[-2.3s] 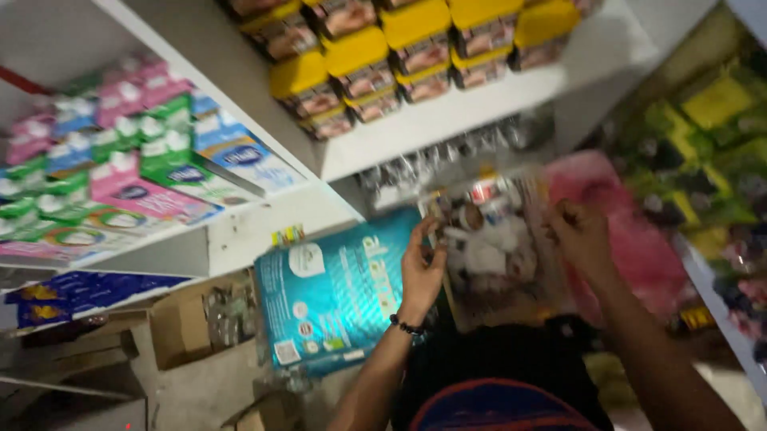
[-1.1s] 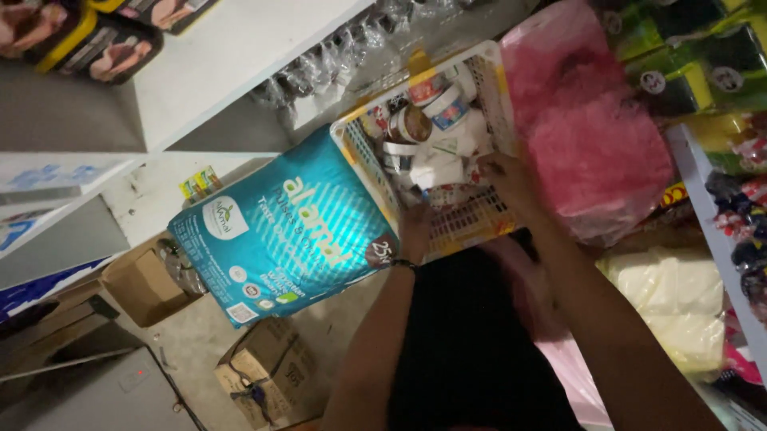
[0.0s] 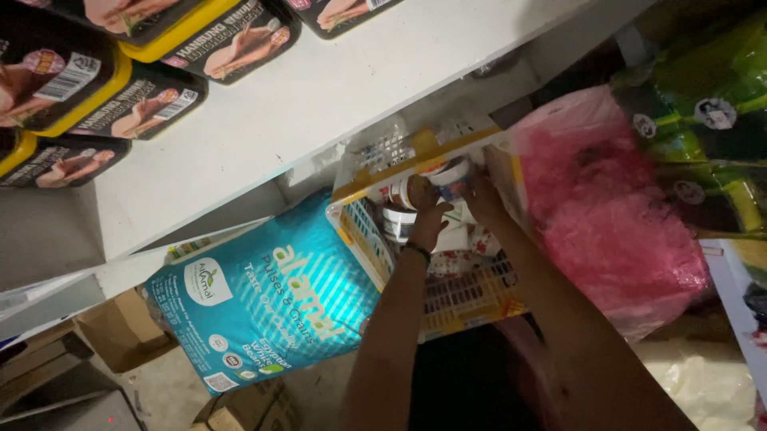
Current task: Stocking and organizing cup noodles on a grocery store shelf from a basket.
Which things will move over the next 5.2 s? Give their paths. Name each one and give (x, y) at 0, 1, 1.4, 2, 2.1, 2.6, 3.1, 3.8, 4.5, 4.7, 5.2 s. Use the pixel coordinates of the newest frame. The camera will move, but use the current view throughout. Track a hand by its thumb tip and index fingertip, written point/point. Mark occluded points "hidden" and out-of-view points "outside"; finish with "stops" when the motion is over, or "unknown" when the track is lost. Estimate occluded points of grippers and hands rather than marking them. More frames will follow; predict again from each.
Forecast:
blue-label noodle cup: (452, 177) (446, 312) (430, 369) outside outside hidden hidden hidden hidden hidden hidden
left hand: (451, 204)/(438, 191) (446, 322)/(435, 297) (426, 397)/(408, 353) outside outside unknown
right hand: (460, 185)/(472, 161) (465, 312)/(457, 282) (463, 350)/(470, 298) outside/(458, 412) outside/(457, 413) unknown

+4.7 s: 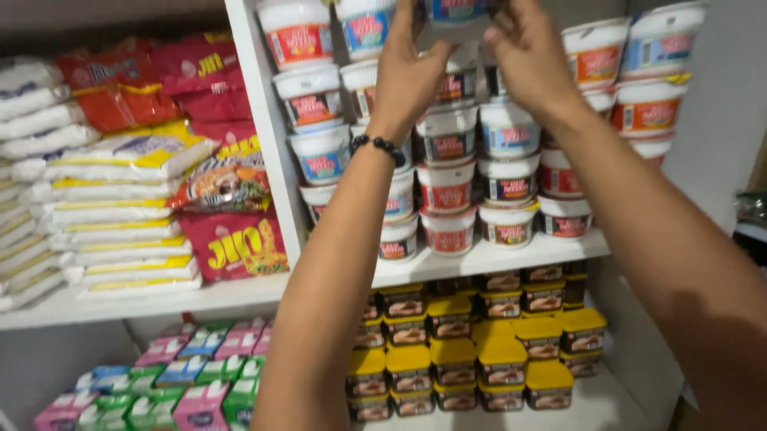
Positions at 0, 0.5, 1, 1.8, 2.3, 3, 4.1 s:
blue-label noodle cup: (455, 7) outside (447, 9) (450, 31) hidden hidden hidden
left hand: (442, 43)/outside (437, 53)/outside (442, 57)/(418, 14) (440, 89)/(418, 34) (478, 428)/(474, 388) outside outside
right hand: (482, 36)/outside (468, 51)/outside (464, 60)/(475, 3) (497, 68)/(505, 20) (526, 416)/(529, 421) outside outside

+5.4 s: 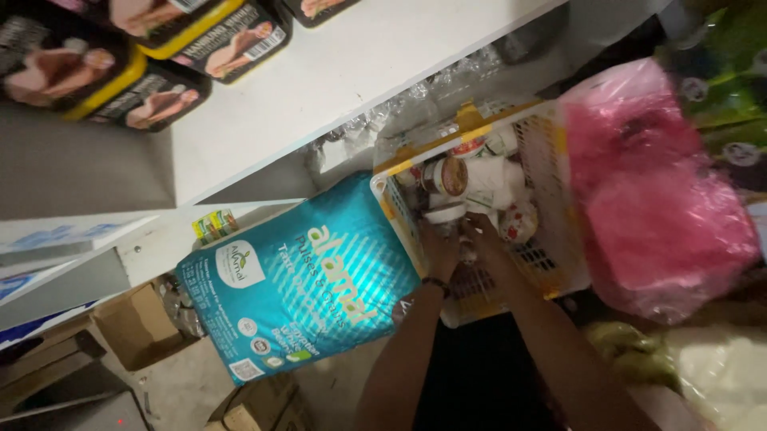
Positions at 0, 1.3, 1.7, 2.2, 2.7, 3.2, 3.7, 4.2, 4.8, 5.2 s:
dark-label noodle cup: (446, 224) (466, 342) (492, 340) hidden hidden hidden hidden hidden hidden hidden
left hand: (455, 224)/(422, 213) (448, 347)/(432, 302) (465, 380)/(427, 315) unknown
right hand: (463, 219)/(464, 213) (519, 368)/(522, 306) (552, 351)/(558, 284) unknown

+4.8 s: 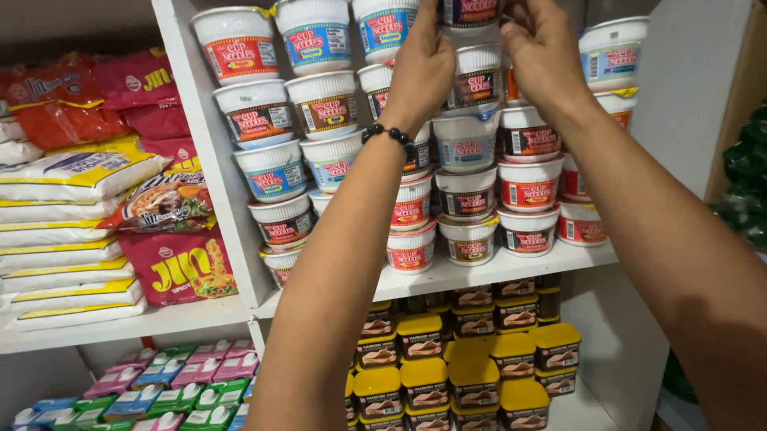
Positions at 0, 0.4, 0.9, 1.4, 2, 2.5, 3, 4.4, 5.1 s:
dark-label noodle cup: (470, 10) (471, 19) (474, 30) hidden hidden hidden hidden hidden hidden
left hand: (444, 40)/outside (446, 34)/outside (456, 41)/(455, 18) (477, 130)/(459, 92) outside outside outside outside outside
right hand: (505, 26)/outside (497, 34)/(489, 6) (495, 48)/(493, 32) (541, 88)/(544, 91) outside outside outside outside outside

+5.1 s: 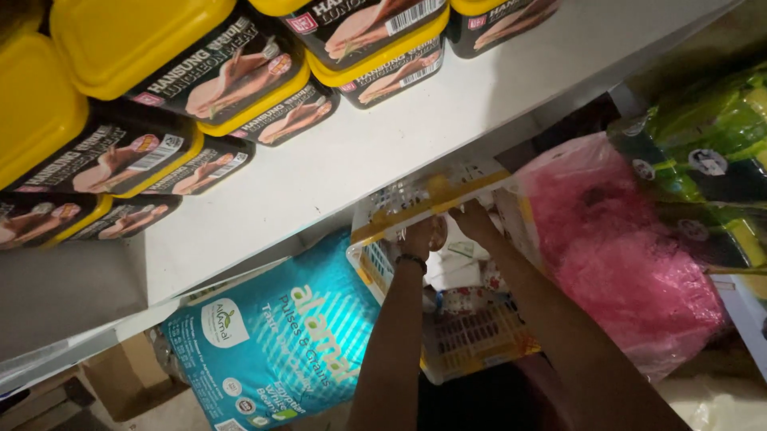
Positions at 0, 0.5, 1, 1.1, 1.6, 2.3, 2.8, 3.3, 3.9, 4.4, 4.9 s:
red-label noodle cup: (442, 229) (448, 242) (455, 290) (454, 298) (467, 319) (580, 363) hidden hidden hidden hidden hidden
left hand: (433, 218)/(425, 202) (439, 253)/(432, 240) (445, 326)/(429, 298) (444, 339)/(428, 310) (460, 397)/(434, 356) outside unknown
right hand: (451, 210)/(456, 195) (460, 252)/(466, 236) (477, 323)/(483, 289) (475, 338)/(484, 299) (500, 379)/(511, 329) outside unknown

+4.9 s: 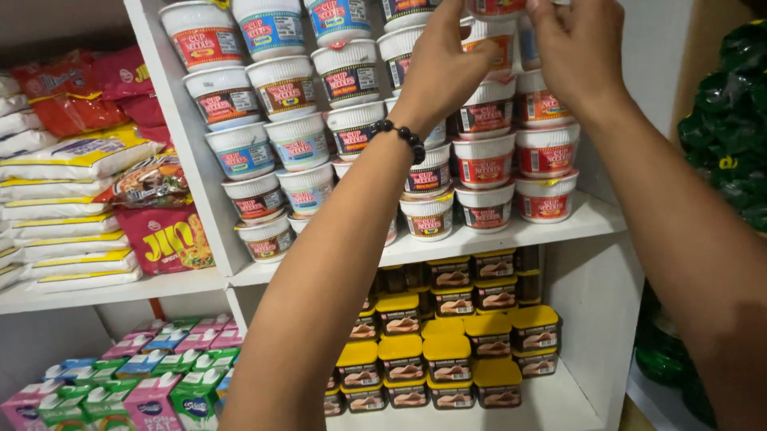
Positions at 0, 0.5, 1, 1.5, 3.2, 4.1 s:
left hand: (491, 40)/outside (478, 22)/(468, 20) (480, 11)/(474, 3) (478, 30)/(474, 22) (470, 111)/(461, 83) outside
right hand: (535, 4)/(538, 8) outside/(524, 17) (511, 12)/(506, 10) (502, 24)/(501, 22) unknown

